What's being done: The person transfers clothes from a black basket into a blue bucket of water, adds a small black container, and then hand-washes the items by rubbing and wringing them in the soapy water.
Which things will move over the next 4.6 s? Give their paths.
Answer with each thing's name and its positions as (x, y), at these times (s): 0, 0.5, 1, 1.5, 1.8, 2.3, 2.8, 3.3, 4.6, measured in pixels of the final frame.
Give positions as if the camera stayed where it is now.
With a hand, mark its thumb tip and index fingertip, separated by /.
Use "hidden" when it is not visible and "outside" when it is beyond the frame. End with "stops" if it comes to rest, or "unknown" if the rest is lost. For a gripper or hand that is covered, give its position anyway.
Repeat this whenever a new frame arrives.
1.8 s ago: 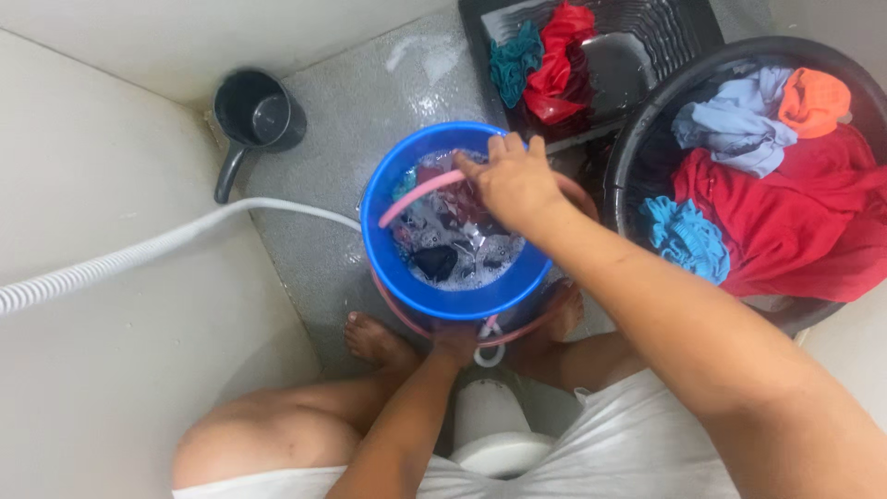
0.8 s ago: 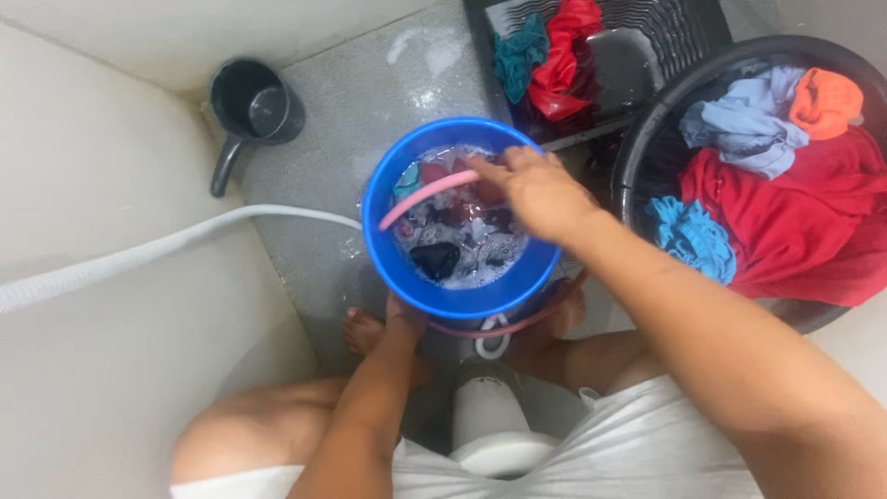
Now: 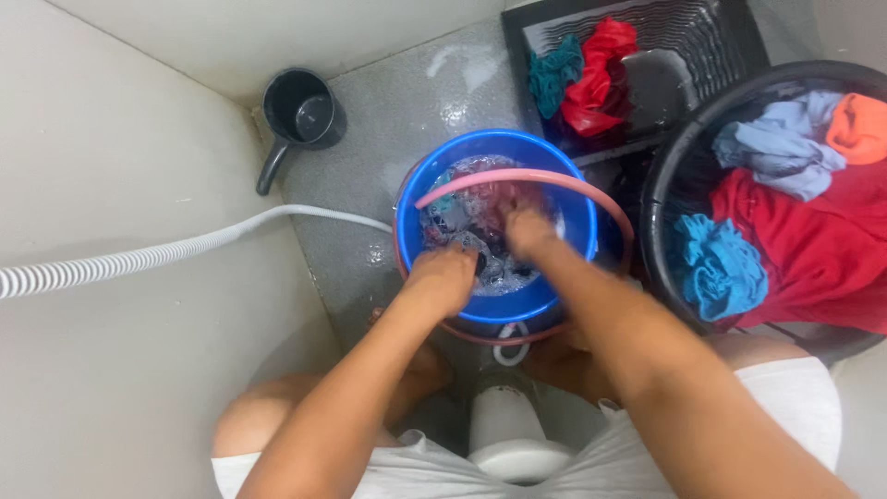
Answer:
dusty maroon garment: (502, 201) (496, 220) (543, 296) (523, 261) (491, 243) (486, 240) (533, 265) (505, 260) (524, 246)
left hand: (469, 284)/(465, 262) (464, 272)/(478, 238) (506, 252)/(492, 224) (481, 230)/(483, 206) (473, 248)/(476, 217) (475, 283)/(478, 259) (505, 265)/(494, 227) (475, 249)/(482, 231) (558, 338)/(580, 328)
right hand: (511, 237)/(498, 200) (513, 272)/(519, 264) (566, 295)/(562, 271) (565, 245)/(567, 226) (504, 250)/(511, 226) (491, 275)/(495, 271) (580, 306)/(608, 305) (514, 287)/(536, 215) (515, 219)/(505, 231)

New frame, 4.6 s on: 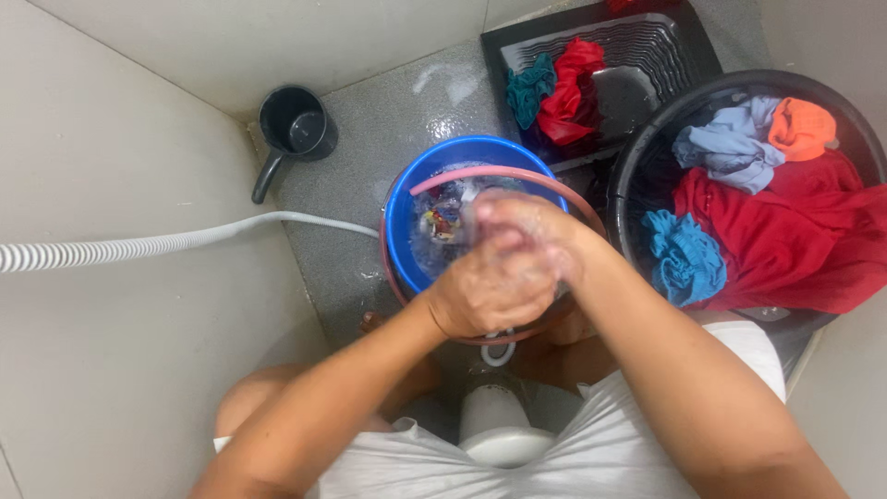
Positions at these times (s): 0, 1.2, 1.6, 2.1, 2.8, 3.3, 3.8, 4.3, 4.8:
dusty maroon garment: (499, 229) (605, 94) stops
white-grey garment with colourful print: (443, 222) (437, 219) (459, 233) (492, 236) (483, 262) (508, 211) (477, 238) (480, 239) (575, 85)
left hand: (529, 301)/(546, 290) (430, 258)/(433, 245) (436, 261)/(438, 260) (486, 257)/(489, 239) (471, 269)/(477, 260) (493, 252)/(490, 208) (499, 219)/(498, 225) (435, 196)/(459, 234) (457, 234)/(436, 194)
right hand: (488, 203)/(481, 215) (465, 229)/(464, 219) (471, 266)/(459, 248) (480, 226)/(485, 198) (499, 268)/(501, 264) (528, 179)/(516, 175) (507, 216)/(485, 212) (490, 215)/(476, 223) (586, 96)/(598, 76)

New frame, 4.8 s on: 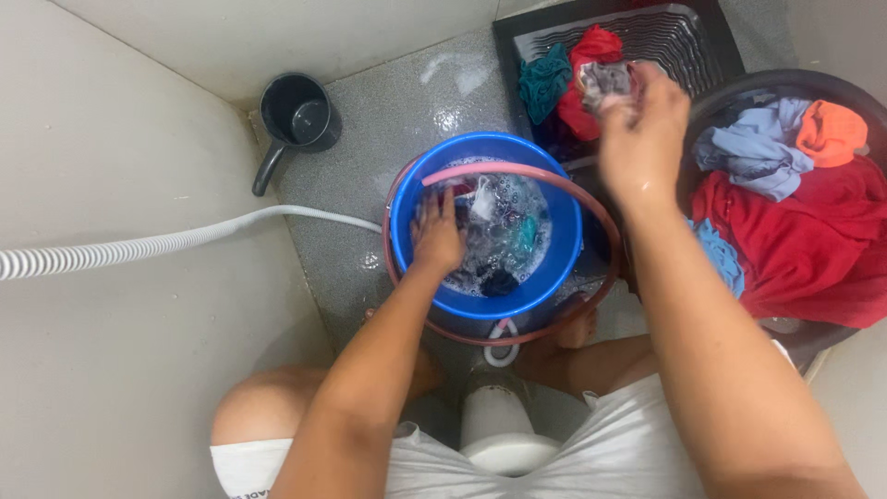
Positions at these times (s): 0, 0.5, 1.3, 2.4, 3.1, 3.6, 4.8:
maroon striped garment: (455, 194) (486, 236) (487, 227) (516, 222) (499, 236) (486, 257) (549, 215)
left hand: (466, 232)/(446, 189) (491, 240)/(490, 221) (450, 228)/(467, 212) (506, 253)/(500, 206) (465, 264)/(481, 229) (495, 290)/(486, 248) (513, 281)/(493, 186)
right hand: (620, 99)/(634, 79) (496, 253)/(483, 210) (527, 244)/(505, 212) (532, 233)/(542, 197) (521, 235)/(520, 224) (489, 249)/(493, 246) (567, 212)/(561, 191)

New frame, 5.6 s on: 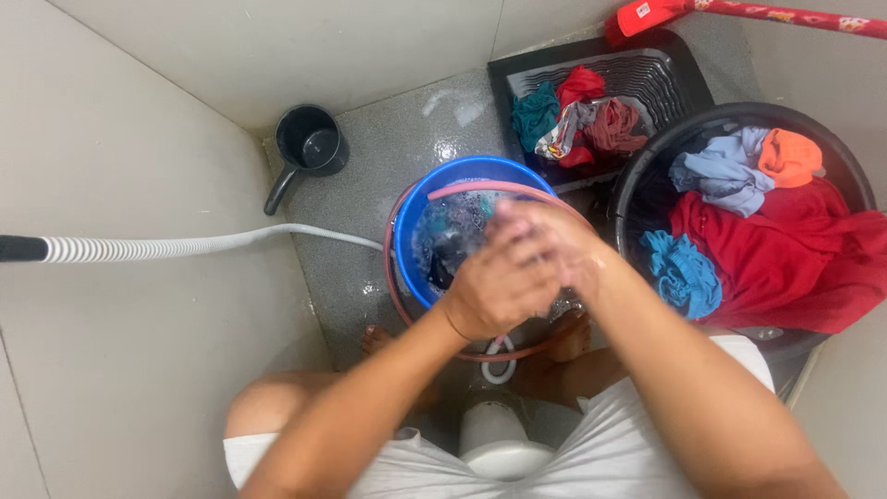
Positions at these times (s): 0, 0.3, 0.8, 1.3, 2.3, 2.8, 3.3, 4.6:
maroon striped garment: (527, 249) (504, 272) (551, 194) (557, 130) stops
black garment: (446, 263) (446, 263) (460, 254) (469, 247) (496, 244) (502, 224) (482, 266) (484, 225)
left hand: (541, 290)/(551, 277) (524, 326)/(527, 317) (517, 274)/(531, 264) (452, 273)/(463, 259) (480, 241)/(483, 228) (507, 230)/(514, 215) (463, 281)/(462, 258) (460, 184)/(451, 188)
right hand: (512, 197)/(502, 223) (480, 269)/(482, 269) (552, 154)/(554, 165) (495, 246)/(486, 241) (517, 259)/(507, 242) (484, 253)/(473, 231) (497, 279)/(500, 274) (509, 205)/(491, 210)

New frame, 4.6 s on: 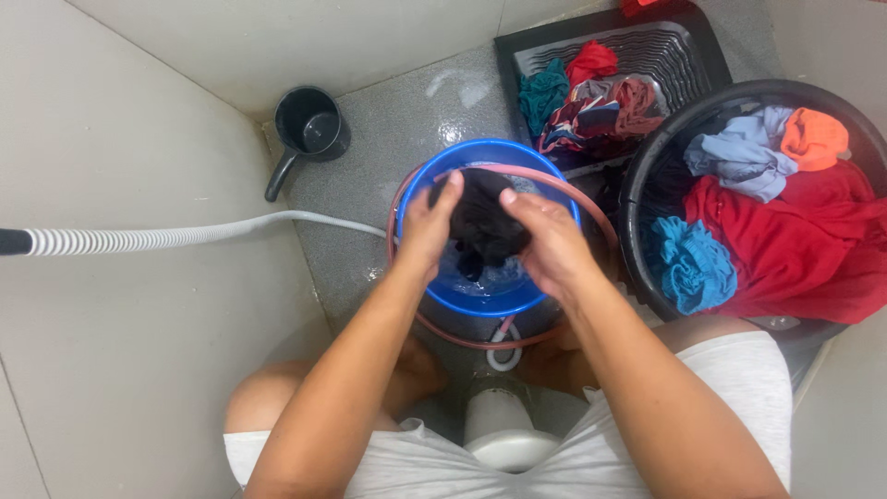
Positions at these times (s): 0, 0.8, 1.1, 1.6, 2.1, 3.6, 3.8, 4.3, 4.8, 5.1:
black garment: (484, 219) (495, 239) (516, 222) (505, 230) (610, 64) (588, 100) stops
blue-red patterned garment with white part: hidden hidden hidden hidden (468, 216) (478, 228) (485, 235) (479, 232) (480, 222) (493, 230)
left hand: (459, 176)/(451, 180) (493, 213)/(488, 205) (539, 247)/(518, 207) (527, 222)/(511, 227) (479, 219)/(466, 191) (460, 267)/(458, 253) (460, 275)/(458, 259) (489, 269)/(466, 210) (473, 212)/(477, 193) (489, 218)/(488, 193)
right hand: (509, 198)/(492, 204) (522, 199)/(481, 211) (515, 204)/(492, 209) (512, 216)/(489, 221) (629, 52)/(655, 38) (500, 243)/(502, 209) (510, 245)/(505, 233) (485, 215)/(480, 218) (519, 217)/(495, 227) (514, 204)/(487, 206)

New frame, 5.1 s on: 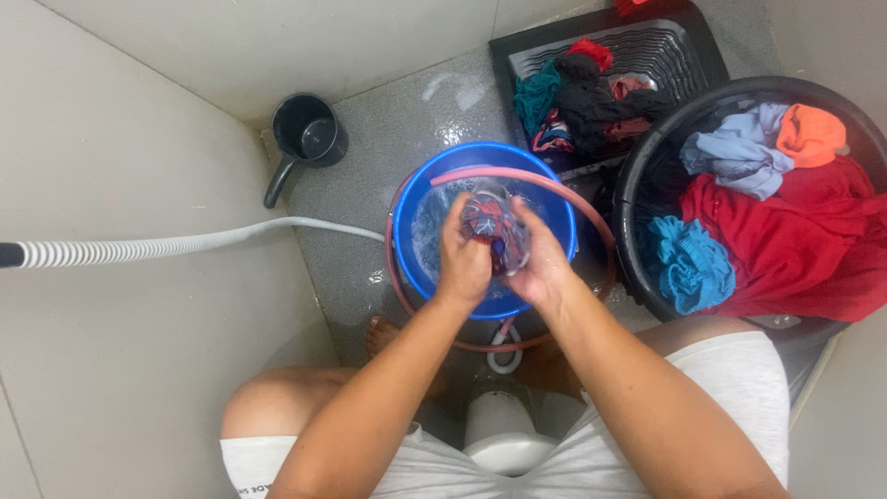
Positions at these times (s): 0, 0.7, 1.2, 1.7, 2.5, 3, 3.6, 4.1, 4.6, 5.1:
blue-red patterned garment with white part: (493, 231) (498, 262) (497, 254) (552, 95) (548, 127) stops
turquoise garment: (439, 210) (439, 210) (439, 210) (462, 219) (475, 235) (508, 227) (519, 203) (535, 223) (496, 220) (559, 141)
left hand: (489, 220)/(489, 195) (518, 217)/(500, 207) (512, 220)/(494, 221) (466, 249)/(463, 205) (471, 227)/(474, 208) (485, 296)/(475, 252) (500, 247)/(487, 219) (549, 247)/(542, 188) (503, 209)/(491, 202) (508, 213)/(490, 186)
right hand: (515, 205)/(488, 208) (508, 214)/(485, 225) (509, 205)/(497, 213) (574, 105)/(607, 74) (497, 275)/(485, 255) (501, 265)/(500, 249) (556, 179)/(533, 179) (538, 194)/(502, 197) (524, 210)/(510, 208) (582, 93)/(604, 99)

